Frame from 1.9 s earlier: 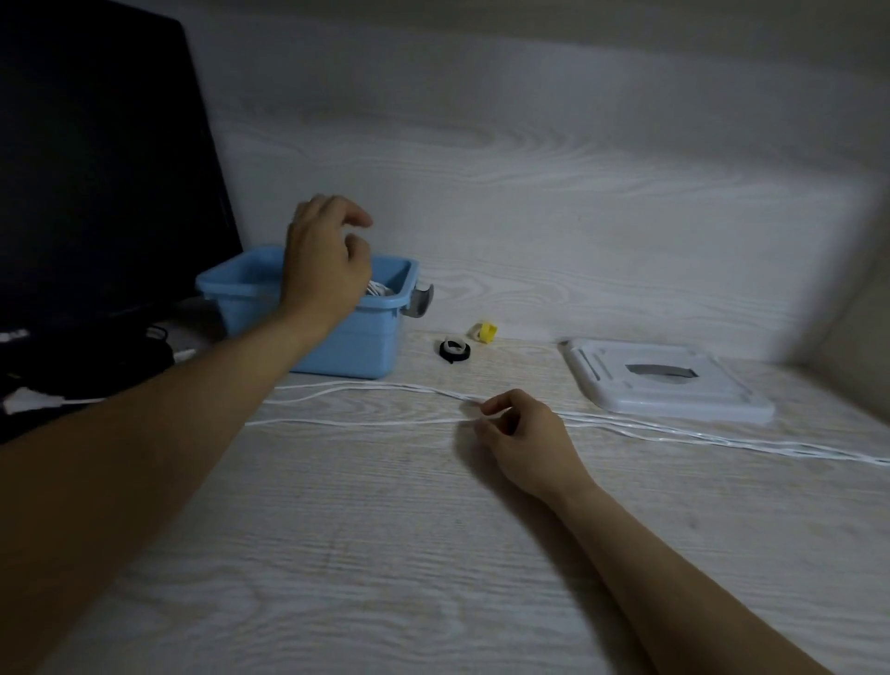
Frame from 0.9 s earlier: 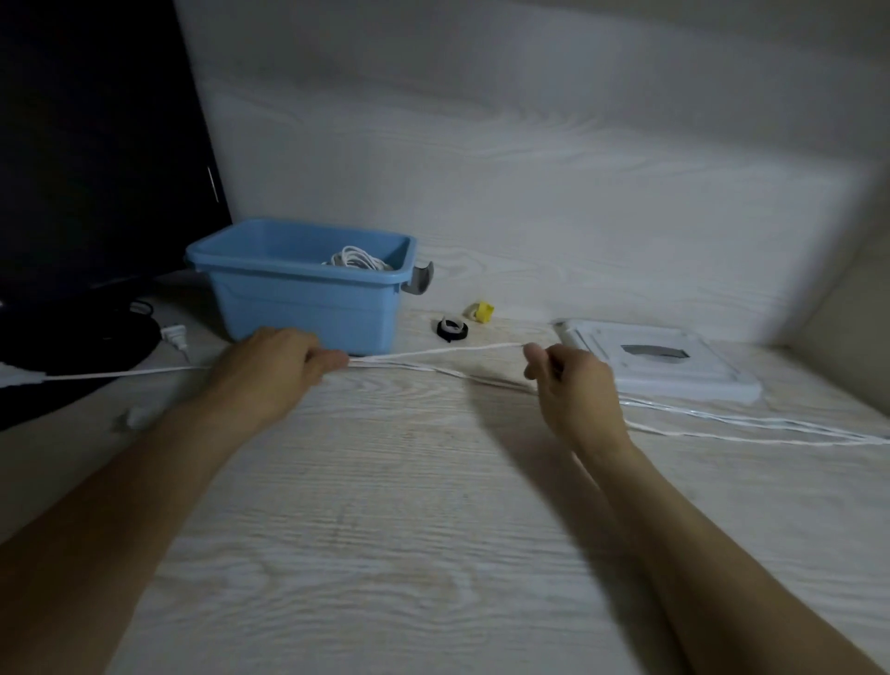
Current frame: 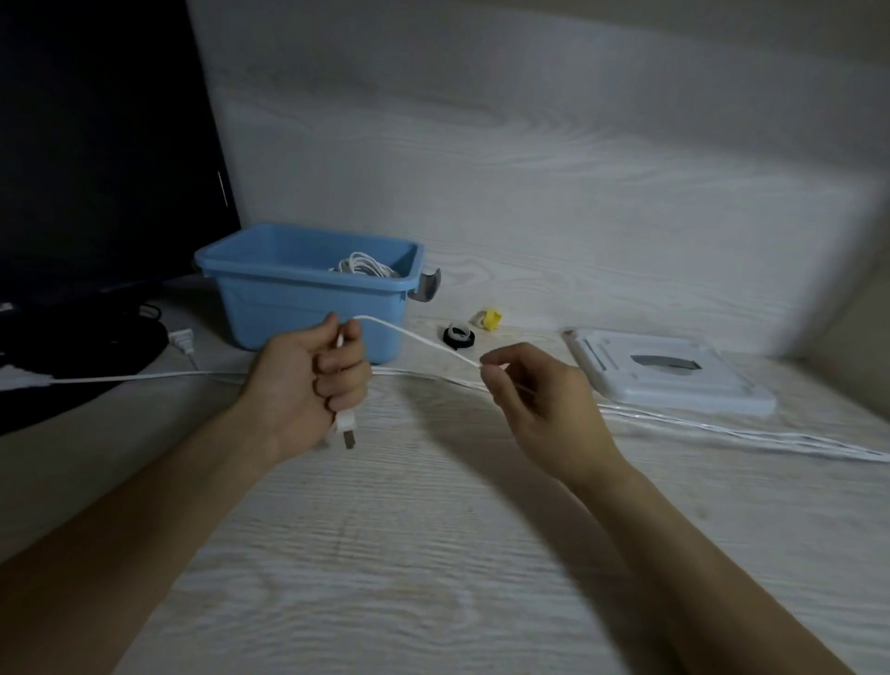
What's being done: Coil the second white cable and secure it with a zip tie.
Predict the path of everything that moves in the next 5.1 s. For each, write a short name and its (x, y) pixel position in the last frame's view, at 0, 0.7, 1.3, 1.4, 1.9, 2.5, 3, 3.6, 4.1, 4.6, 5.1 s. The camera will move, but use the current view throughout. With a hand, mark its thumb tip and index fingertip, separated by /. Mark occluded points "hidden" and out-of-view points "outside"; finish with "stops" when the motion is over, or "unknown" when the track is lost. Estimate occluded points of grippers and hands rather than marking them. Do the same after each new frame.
white power cable: (445, 349) (381, 418) (440, 392) (429, 389) (470, 404) (472, 377) (477, 370) (422, 377) (458, 402) (474, 416) (407, 380)
left hand: (344, 313)/(357, 332) (389, 368)/(382, 303) (421, 382)/(414, 431) (415, 379)/(411, 419) (466, 360)/(463, 371) (419, 339)/(413, 365) (459, 362)/(466, 343) (422, 370)/(428, 324) (458, 360)/(441, 396) (454, 385)/(453, 390) (348, 331)/(369, 357)
right hand: (486, 367)/(483, 369) (402, 459)/(364, 440) (427, 391)/(435, 383) (433, 387)/(431, 392) (492, 357)/(499, 392) (505, 395)/(511, 391) (502, 396)/(503, 386) (454, 447)/(440, 439) (480, 367)/(493, 379) (485, 379)/(480, 389) (475, 391)/(483, 395)

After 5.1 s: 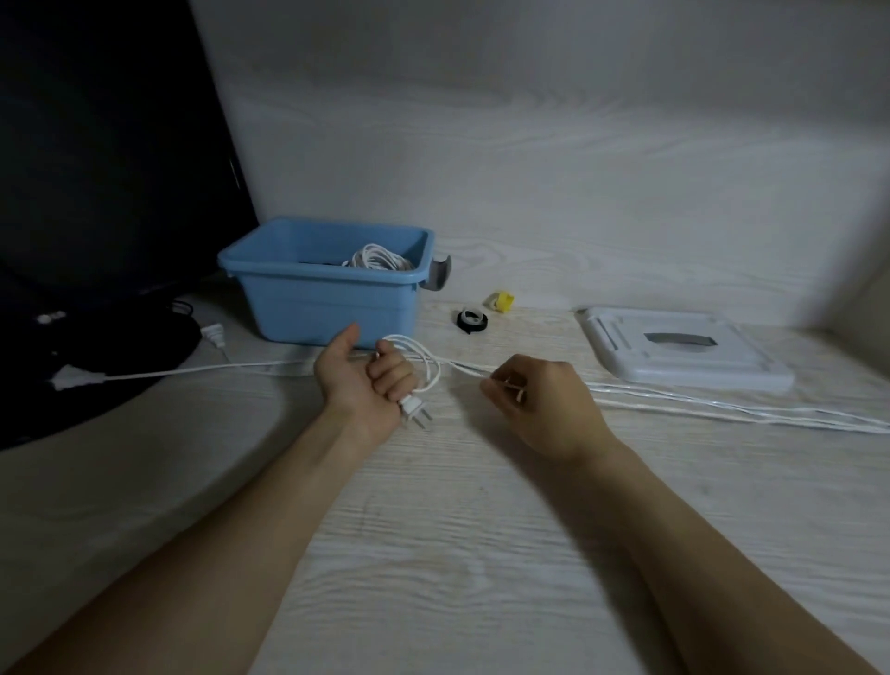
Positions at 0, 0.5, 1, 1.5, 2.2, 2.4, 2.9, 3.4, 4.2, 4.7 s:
white power cable: (420, 369) (399, 379) (483, 377) (471, 386) (461, 223) (442, 216) (464, 229) (436, 225) (417, 215) (447, 236)
left hand: (363, 324)/(383, 349) (392, 326)/(407, 332) (464, 360)/(469, 400) (459, 342)/(427, 367) (432, 185)/(416, 205) (410, 182)/(414, 192) (459, 196)/(465, 179) (406, 186)/(423, 185) (394, 179)/(382, 188) (455, 217)/(470, 211)
right hand: (485, 378)/(493, 381) (410, 420)/(408, 408) (459, 378)/(499, 369) (518, 347)/(524, 349) (515, 235)/(515, 249) (532, 219)/(534, 230) (496, 295)/(470, 292) (503, 278)/(515, 299) (552, 226)/(569, 255) (464, 289)/(462, 299)

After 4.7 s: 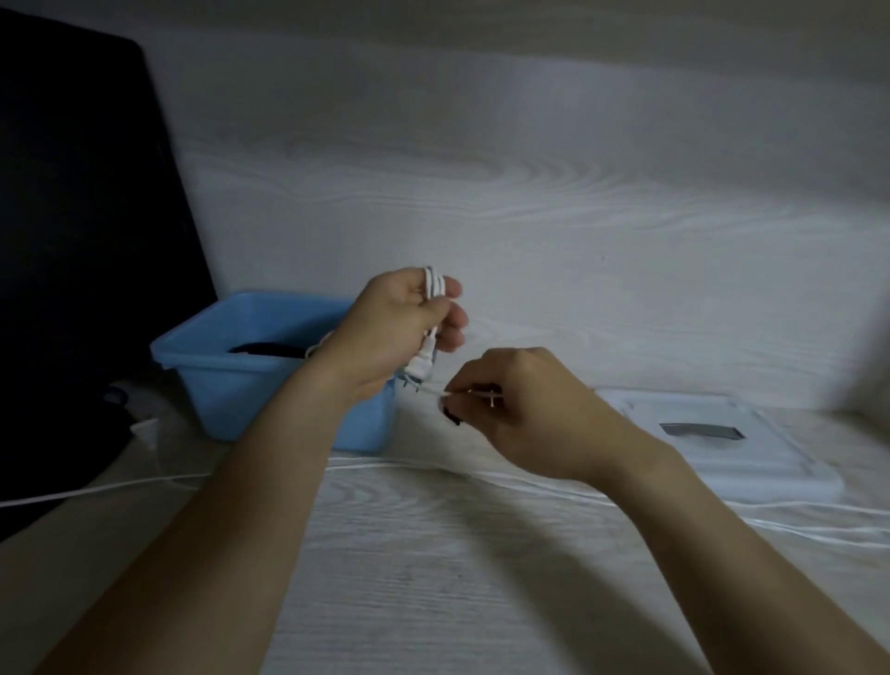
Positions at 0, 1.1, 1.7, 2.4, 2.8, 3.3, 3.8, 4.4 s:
white power cable: (430, 327) (464, 337) (447, 335) (404, 311) (460, 394) (453, 350) (499, 401) (497, 386)
left hand: (439, 302)/(458, 297) (484, 312)/(451, 345) (436, 275)/(421, 304) (402, 270)/(401, 265) (484, 381)/(496, 383) (442, 316)/(441, 306) (527, 385)/(542, 395) (516, 351)/(531, 364)
right hand: (451, 394)/(449, 404) (572, 276)/(573, 321) (533, 312)/(522, 337) (485, 420)/(459, 424) (505, 348)/(476, 355) (524, 411)/(515, 441) (540, 346)/(518, 360) (545, 317)/(546, 319)

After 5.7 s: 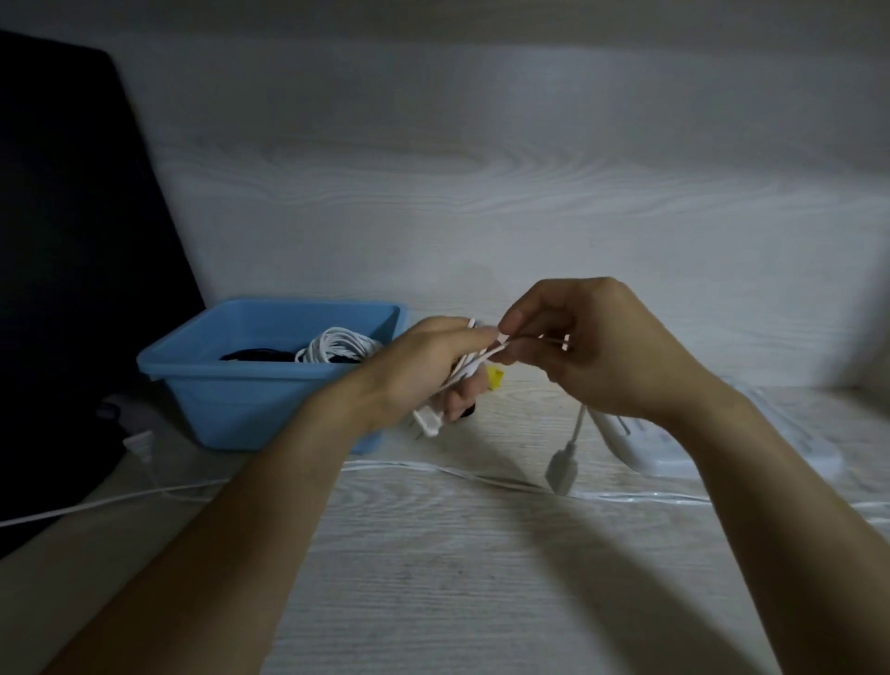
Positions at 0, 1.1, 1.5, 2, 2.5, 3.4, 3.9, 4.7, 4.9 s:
white power cable: (466, 369) (427, 316) (459, 333) (463, 394) (508, 391) (459, 400) (437, 410) (461, 410) (464, 396)
white strap tie: (451, 399) (451, 399) hidden hidden hidden hidden hidden (517, 389) (515, 406)
black strap tie: (467, 411) (467, 411) (467, 411) (467, 411) (467, 411) (467, 411) (467, 411) (510, 396) (512, 411)
left hand: (495, 337)/(489, 367) (424, 287)/(417, 274) (478, 330)/(481, 343) (464, 281)/(487, 384) (511, 372)/(526, 369) (473, 346)/(464, 370) (450, 377)/(439, 393) (455, 372)/(449, 407) (456, 359)/(455, 389)
right hand: (510, 346)/(504, 337) (464, 400)/(468, 416) (457, 364)/(479, 354) (459, 331)/(472, 349) (548, 274)/(533, 345) (483, 347)/(489, 360) (476, 403)/(478, 411) (504, 411)/(518, 406) (514, 422)/(512, 418)

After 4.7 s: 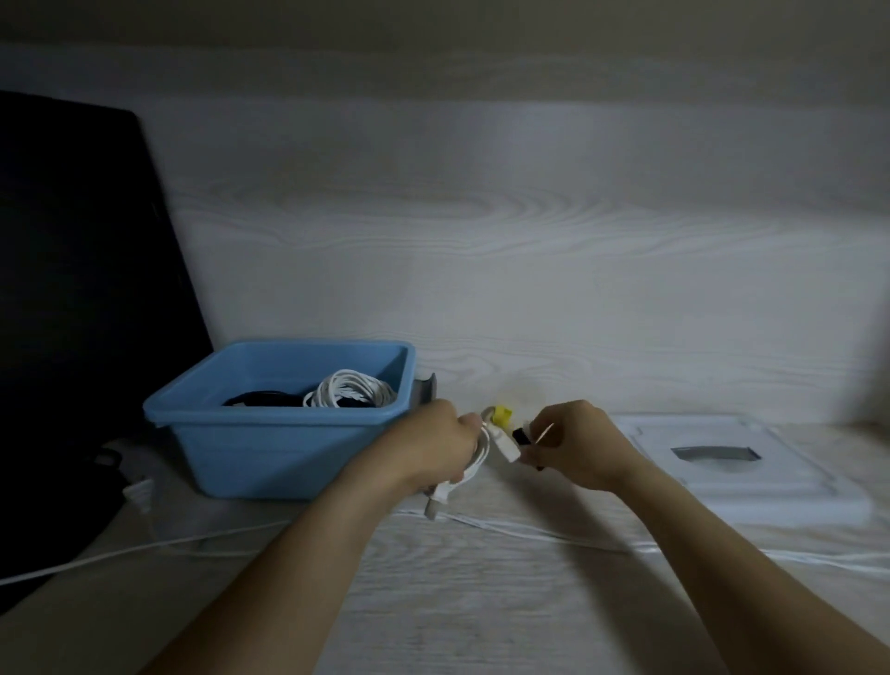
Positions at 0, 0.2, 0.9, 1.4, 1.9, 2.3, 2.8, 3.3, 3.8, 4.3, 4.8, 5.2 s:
white power cable: (473, 455) (475, 440) (471, 446) (476, 433) (477, 443) (473, 439) (496, 416) (515, 400) (497, 395) (504, 426) (492, 426) (504, 422)
white strap tie: (528, 431) (527, 449) (505, 454) (524, 418) (554, 444) (570, 433) (590, 418) (562, 420) (529, 423) (545, 432) (537, 425) (526, 447)
black strap tie: (526, 443) (525, 458) (509, 464) (515, 448) (517, 467) (551, 468) (559, 497) stops
left hand: (465, 415)/(460, 451) (467, 401)/(466, 433) (488, 447)/(479, 451) (495, 434)/(489, 450) (499, 440)/(491, 453) (492, 412)/(486, 442) (488, 390)/(503, 426) (512, 379)/(522, 404) (496, 380)/(505, 405) (503, 403)/(521, 420) (499, 400)/(512, 418) (509, 414)/(520, 422)
right hand: (515, 454)/(530, 449) (526, 466)/(525, 461) (527, 424)/(525, 442) (528, 421)/(523, 434) (515, 445)/(533, 472) (542, 457)/(593, 460) (571, 363)/(564, 401) (516, 390)/(533, 417) (508, 400)/(493, 410) (512, 412)/(511, 428) (511, 432)/(503, 428) (499, 430)/(498, 433)

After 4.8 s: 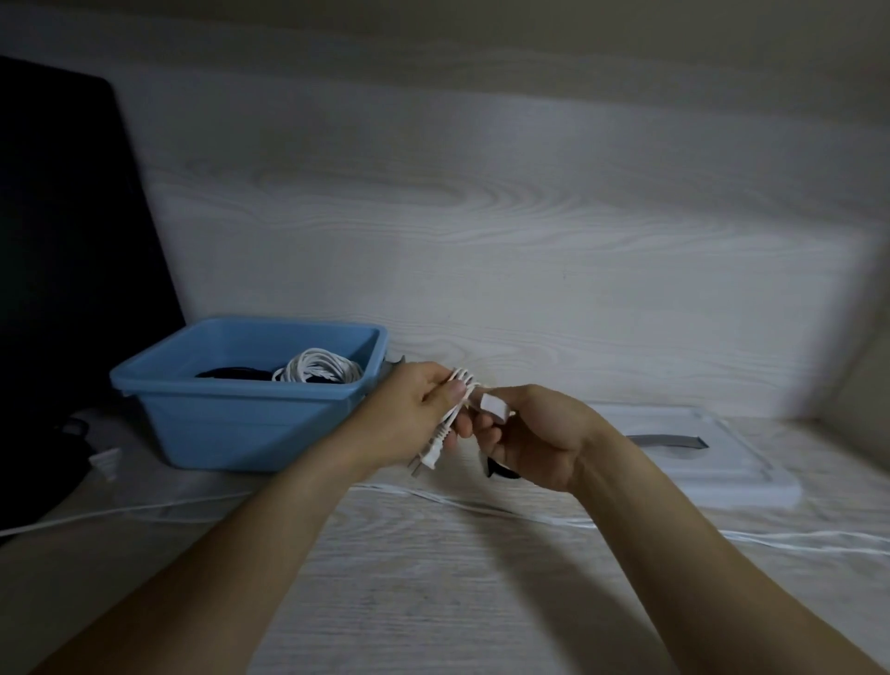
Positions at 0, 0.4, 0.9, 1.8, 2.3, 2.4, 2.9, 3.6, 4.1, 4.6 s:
white power cable: (452, 405) (464, 401) (441, 406) (455, 434) (469, 425) (472, 427) (467, 422) (473, 417) (446, 418) (441, 424)
white strap tie: (494, 405) (485, 427) (482, 418) (461, 386) (473, 367) (478, 371) (475, 390) (469, 382) (446, 401) (439, 392)
left hand: (460, 380)/(472, 398) (469, 395)/(479, 403) (453, 386)/(459, 408) (455, 403)/(445, 450) (474, 395)/(477, 410) (476, 396)/(477, 408) (473, 396)/(479, 398) (458, 376)/(463, 374) (425, 372)/(432, 369) (432, 378)/(422, 410)
right hand: (470, 411)/(461, 406) (460, 410)/(459, 412) (465, 422)/(465, 393) (465, 393)/(471, 399) (473, 371)/(479, 386) (473, 373)/(478, 386) (474, 384)/(460, 396) (471, 408)/(466, 403) (447, 399)/(447, 391) (441, 448)/(436, 406)

